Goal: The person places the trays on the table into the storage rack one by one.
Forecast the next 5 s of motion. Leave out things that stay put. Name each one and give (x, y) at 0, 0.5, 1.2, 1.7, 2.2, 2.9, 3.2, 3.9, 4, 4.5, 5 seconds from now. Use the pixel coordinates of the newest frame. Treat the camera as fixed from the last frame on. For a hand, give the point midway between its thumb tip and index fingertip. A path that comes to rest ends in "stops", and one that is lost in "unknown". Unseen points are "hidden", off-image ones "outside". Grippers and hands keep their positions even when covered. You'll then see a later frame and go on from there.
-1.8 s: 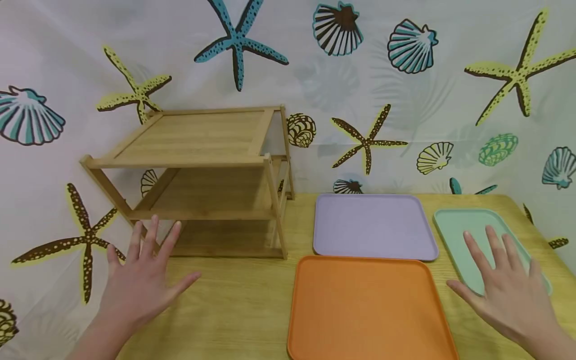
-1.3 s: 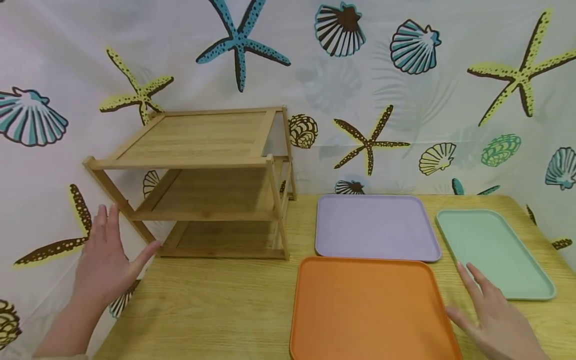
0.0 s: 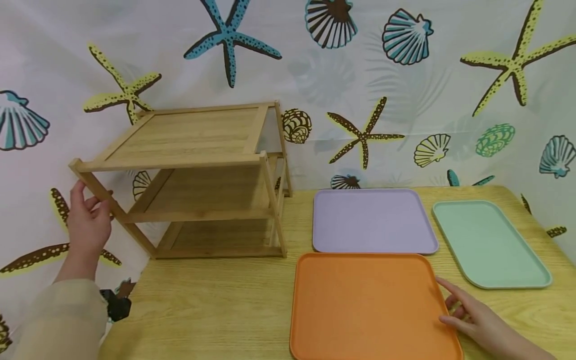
orange tray: (370, 305) (369, 304) (370, 303) (369, 301) (371, 298) (376, 293) (384, 279) (400, 223) (399, 216) (401, 178) (377, 142)
right hand: (407, 283) (404, 290) (407, 287) (410, 283) (414, 278) (422, 276) (428, 264) (451, 217) (453, 210) (456, 178) (438, 149)

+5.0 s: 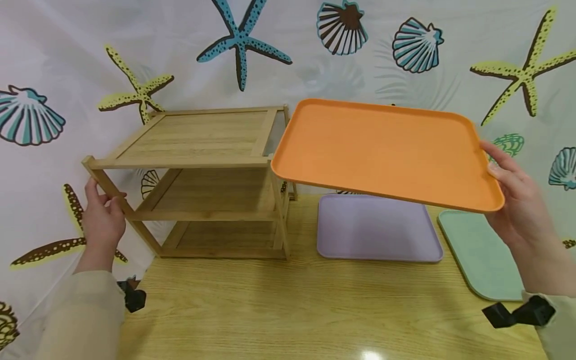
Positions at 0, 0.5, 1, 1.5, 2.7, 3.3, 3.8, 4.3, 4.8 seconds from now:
orange tray: (386, 148) (328, 144) (289, 147) (253, 146) (231, 142) (220, 139) (202, 134) (190, 133) (187, 132)
right hand: (447, 156) (389, 141) (349, 136) (312, 135) (285, 163) (267, 166) (242, 163) (231, 161) (233, 152)

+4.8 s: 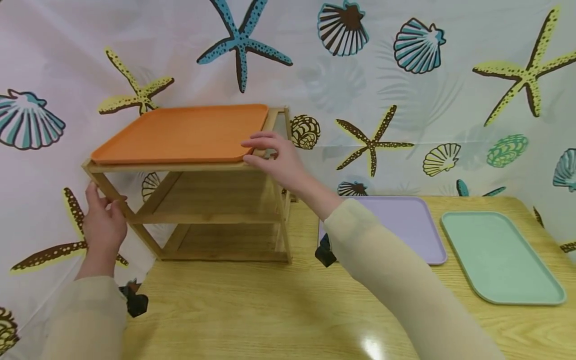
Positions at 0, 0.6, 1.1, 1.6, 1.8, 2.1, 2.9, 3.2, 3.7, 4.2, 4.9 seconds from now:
purple tray: (392, 225) (392, 225) (392, 225) (392, 225) (383, 229) (379, 234) (367, 256) (367, 256) (367, 256) (368, 255) (372, 265)
right hand: (234, 154) (312, 182) (352, 220) (357, 246) (356, 251) (354, 260) (366, 258) (395, 239) (394, 243) (397, 240) (405, 246)

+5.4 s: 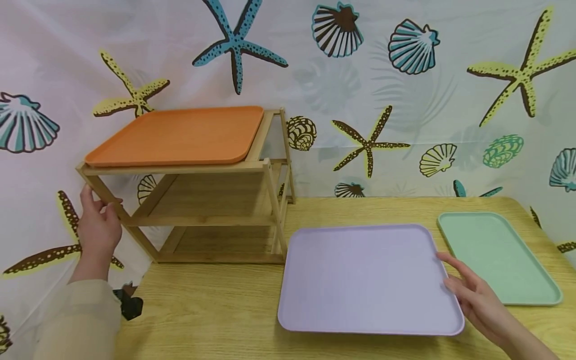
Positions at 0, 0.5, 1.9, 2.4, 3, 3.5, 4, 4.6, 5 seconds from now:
purple tray: (367, 276) (357, 294) (231, 275) (202, 275) (194, 254) (201, 225) (204, 216) (209, 206) (210, 201)
right hand: (410, 257) (411, 269) (286, 268) (262, 259) (252, 238) (251, 223) (235, 240) (246, 229) (245, 224)

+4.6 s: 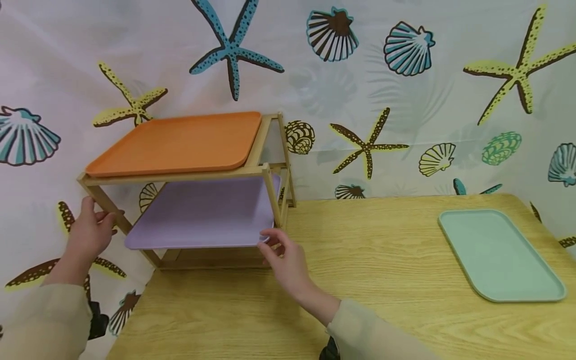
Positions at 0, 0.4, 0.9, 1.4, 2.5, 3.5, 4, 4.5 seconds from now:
mint green tray: (496, 253) (496, 253) (496, 253) (496, 253) (496, 253) (496, 253) (497, 256) (435, 248)
right hand: (247, 235) (246, 229) (243, 223) (242, 220) (341, 238) (444, 245) (426, 253) (406, 264)

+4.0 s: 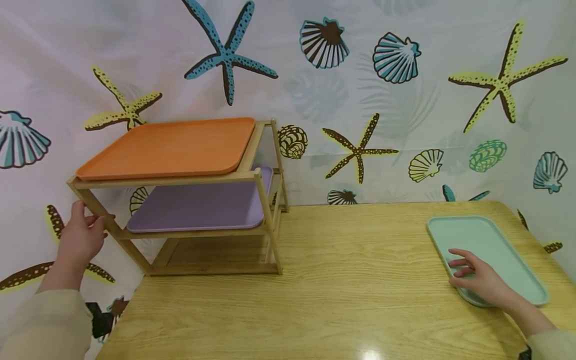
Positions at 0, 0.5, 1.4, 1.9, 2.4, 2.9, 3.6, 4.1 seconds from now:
mint green tray: (481, 258) (422, 250) (412, 253) (410, 252) (404, 252) (375, 265) (298, 296) (238, 298)
right hand: (416, 256) (395, 267) (425, 261) (426, 253) (421, 245) (402, 254) (334, 274) (280, 278)

